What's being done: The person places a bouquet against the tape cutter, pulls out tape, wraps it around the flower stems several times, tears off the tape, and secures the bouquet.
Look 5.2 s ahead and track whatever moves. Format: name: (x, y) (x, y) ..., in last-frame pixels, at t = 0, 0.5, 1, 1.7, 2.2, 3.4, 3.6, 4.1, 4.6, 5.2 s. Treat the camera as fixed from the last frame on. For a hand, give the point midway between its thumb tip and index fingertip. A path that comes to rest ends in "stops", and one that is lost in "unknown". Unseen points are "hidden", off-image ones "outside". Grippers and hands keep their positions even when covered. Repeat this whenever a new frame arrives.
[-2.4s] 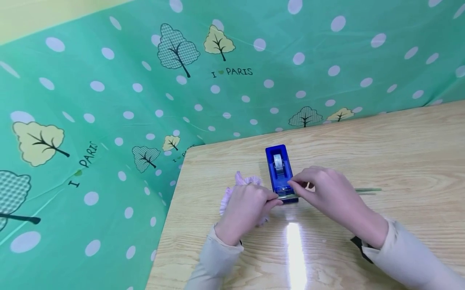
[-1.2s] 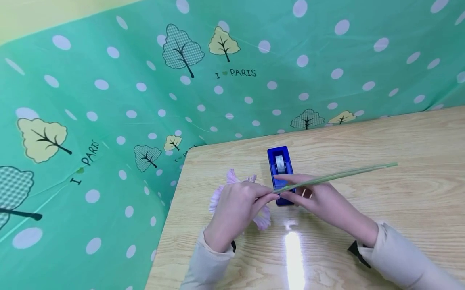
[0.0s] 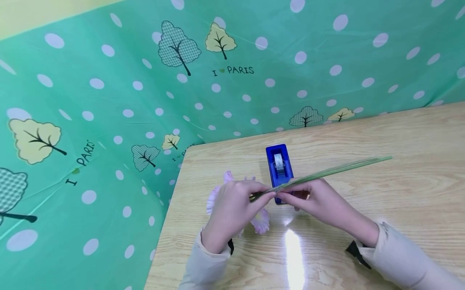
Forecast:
left hand: (272, 195) (269, 186) (274, 184) (275, 188) (276, 187) (275, 185) (274, 185) (274, 185) (264, 184) (266, 184)
right hand: (277, 197) (277, 193) (278, 192) (279, 194) (279, 194) (279, 192) (279, 192) (282, 191) (283, 188) (290, 190)

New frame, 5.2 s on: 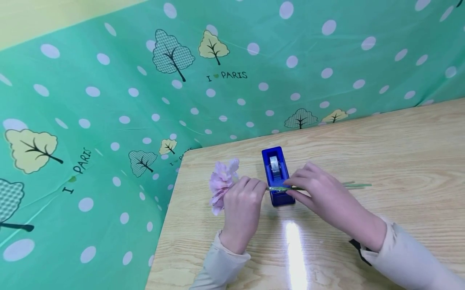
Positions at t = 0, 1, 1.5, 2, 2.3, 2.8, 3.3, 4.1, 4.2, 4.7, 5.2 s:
bouquet of pink flowers: (274, 188) (276, 172) (280, 164) (284, 164) (288, 162) (302, 157) (322, 152) (345, 152) (347, 153) (353, 157) (362, 157)
left hand: (260, 186) (284, 198) (300, 208) (306, 209) (311, 208) (322, 203) (340, 196) (364, 191) (366, 191) (372, 192) (379, 194)
right hand: (284, 192) (282, 191) (283, 187) (288, 185) (292, 183) (305, 180) (325, 171) (347, 167) (349, 167) (354, 169) (363, 168)

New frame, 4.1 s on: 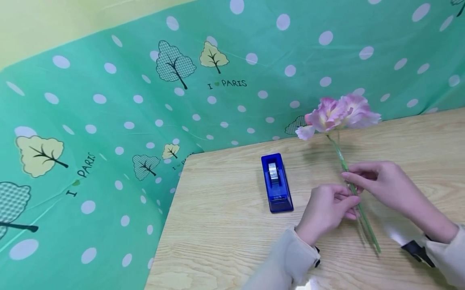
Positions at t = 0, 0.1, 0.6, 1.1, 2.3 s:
bouquet of pink flowers: (343, 161) (345, 162) (352, 166) (361, 166) (361, 169)
left hand: (361, 201) (363, 201) (370, 202) (378, 204) (376, 215)
right hand: (345, 176) (347, 176) (353, 178) (362, 177) (363, 185)

